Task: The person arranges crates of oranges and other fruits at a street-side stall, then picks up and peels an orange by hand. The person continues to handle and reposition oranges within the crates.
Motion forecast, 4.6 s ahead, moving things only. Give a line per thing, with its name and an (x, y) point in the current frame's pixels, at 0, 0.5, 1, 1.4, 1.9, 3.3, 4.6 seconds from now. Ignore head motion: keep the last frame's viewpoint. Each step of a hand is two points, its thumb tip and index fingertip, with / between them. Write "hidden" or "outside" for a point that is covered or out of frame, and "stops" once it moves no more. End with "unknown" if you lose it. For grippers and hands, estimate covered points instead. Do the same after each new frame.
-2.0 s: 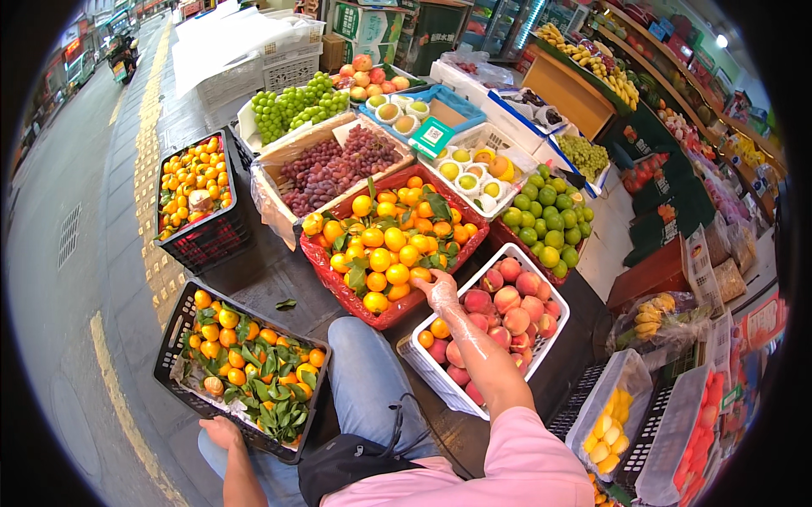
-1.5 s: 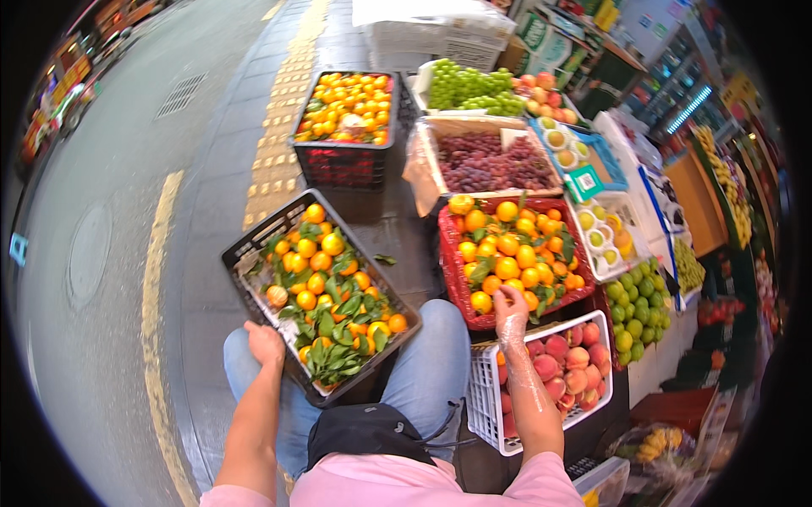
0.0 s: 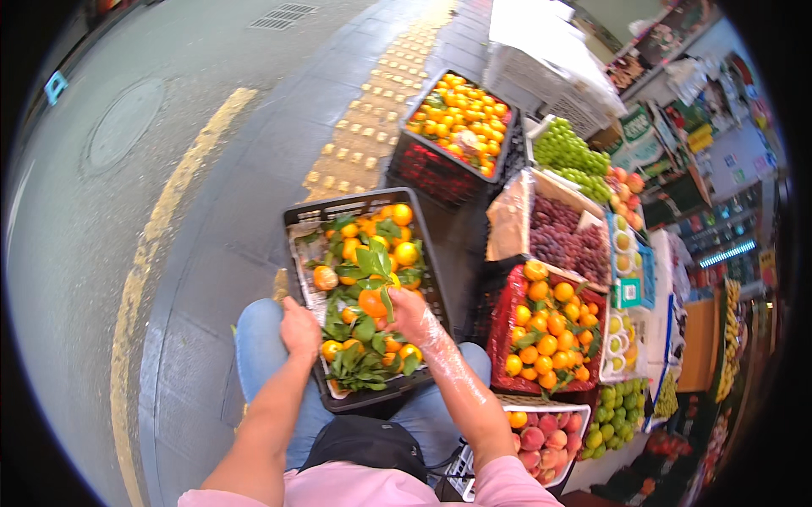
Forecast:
orange with long leafy stem: (373, 302) (463, 321) (578, 304) hidden hidden hidden hidden
yellow-orange citrus fruit: hidden (369, 302) (369, 302) (369, 302) (348, 276) (429, 340) (579, 317)
left hand: (302, 308)/(293, 306) (294, 304)/(285, 301) (298, 304)/(285, 299) (302, 307)/(291, 303) (306, 309)/(296, 306) (297, 303)/(287, 300) (286, 298)/(277, 295)
right hand: (390, 288)/(376, 290) (493, 309)/(466, 307) (568, 306)/(584, 298) (379, 283)/(382, 275) (338, 282)/(357, 274) (416, 360)/(434, 322) (572, 325)/(586, 308)

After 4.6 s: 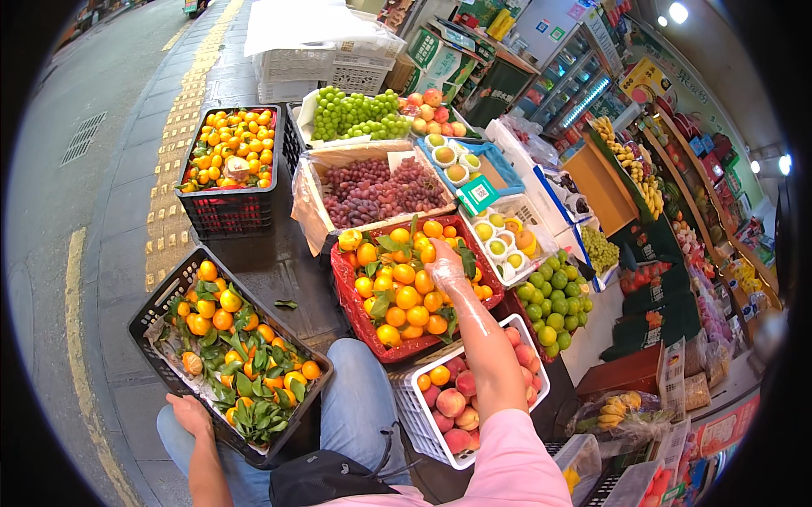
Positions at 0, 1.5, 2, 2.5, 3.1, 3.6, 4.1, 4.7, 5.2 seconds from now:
round orange: (207, 307) (207, 307) (211, 311) (222, 346) (368, 257) (371, 268) hidden hidden hidden
yellow-orange citrus fruit: (231, 300) (231, 300) (231, 300) (231, 300) (231, 300) (231, 300) (231, 300) (232, 305) (214, 350)
right hand: (429, 262)/(433, 238) (334, 258)/(334, 252) (235, 327)/(226, 318) (223, 322)/(216, 344) (365, 266)/(384, 252) (371, 265)/(378, 256) (359, 273)/(364, 255) (235, 304)/(232, 297) (231, 342)/(226, 317)

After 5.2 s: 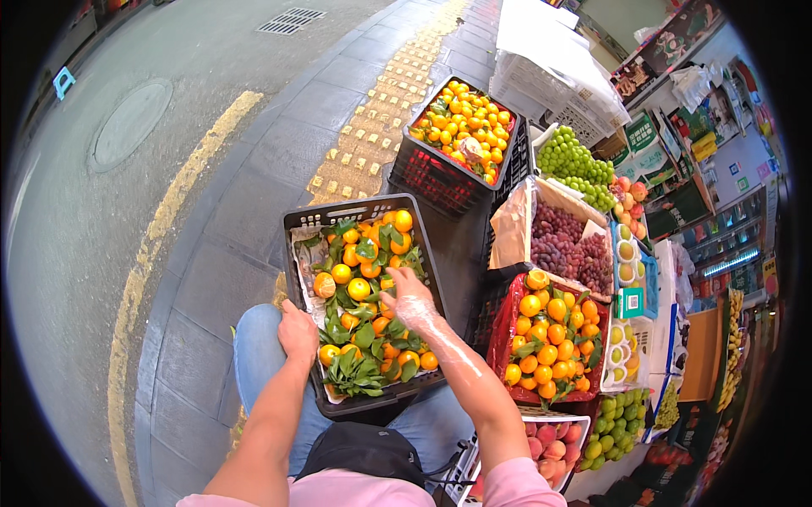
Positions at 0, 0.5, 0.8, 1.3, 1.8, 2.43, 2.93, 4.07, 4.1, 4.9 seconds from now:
shallow black crate of leafy oranges: (365, 304) (367, 303) (367, 304) (360, 301) (358, 299) (359, 298) (346, 288) (363, 299) stops
yellow-orange citrus fruit: (359, 289) (359, 288) (372, 295) (410, 331) (497, 316) (535, 311) (542, 318) (542, 318) (542, 318) hidden
round orange: (367, 311) (367, 311) (367, 311) hidden hidden hidden (372, 311) (376, 332) (378, 332) (556, 296)
left hand: (300, 311)/(290, 307) (301, 312)/(291, 307) (301, 311)/(291, 308) (295, 309)/(284, 305) (287, 303)/(279, 300) (286, 303)/(278, 301) (276, 293)/(269, 290) (296, 309)/(285, 306) stops
right hand: (383, 294)/(391, 269) (356, 294)/(367, 274) (390, 293)/(368, 286) (424, 326)/(406, 304) (488, 325)/(503, 313) (529, 318)/(551, 310) (366, 327)/(370, 322) (369, 348)/(376, 316) (370, 350)/(378, 318) (547, 292)/(555, 287)

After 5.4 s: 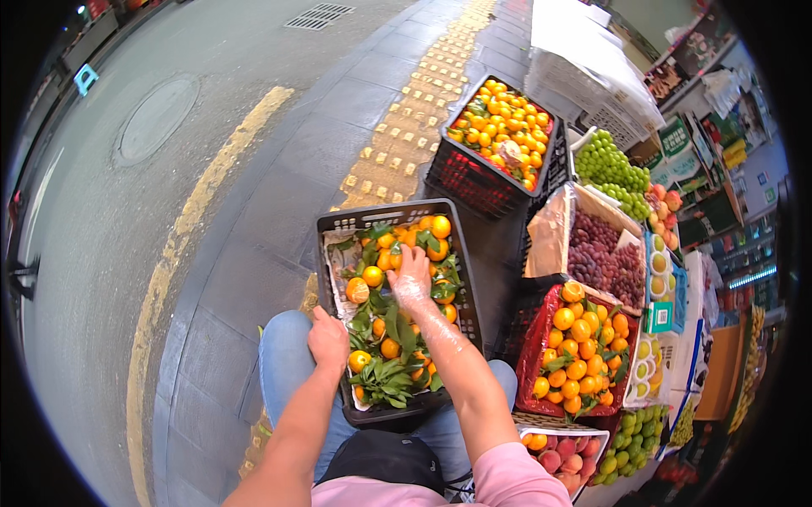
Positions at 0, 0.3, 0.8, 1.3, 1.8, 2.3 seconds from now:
shallow black crate of leafy oranges: (397, 308) (398, 309) (396, 308) (387, 302) (390, 301) (414, 329)
yellow-orange citrus fruit with leaf: (400, 260) (406, 257) (420, 311) (462, 336) (465, 375) (466, 394)
left hand: (332, 317)/(321, 314) (333, 319)/(322, 314) (327, 314)/(318, 312) (325, 310)/(315, 308) (326, 307)/(316, 300) (426, 365)/(428, 338)
right hand: (391, 273)/(405, 248) (399, 262)/(415, 239) (427, 317)/(428, 287) (481, 334)/(455, 317) (492, 357)/(451, 358) (487, 372)/(454, 381)

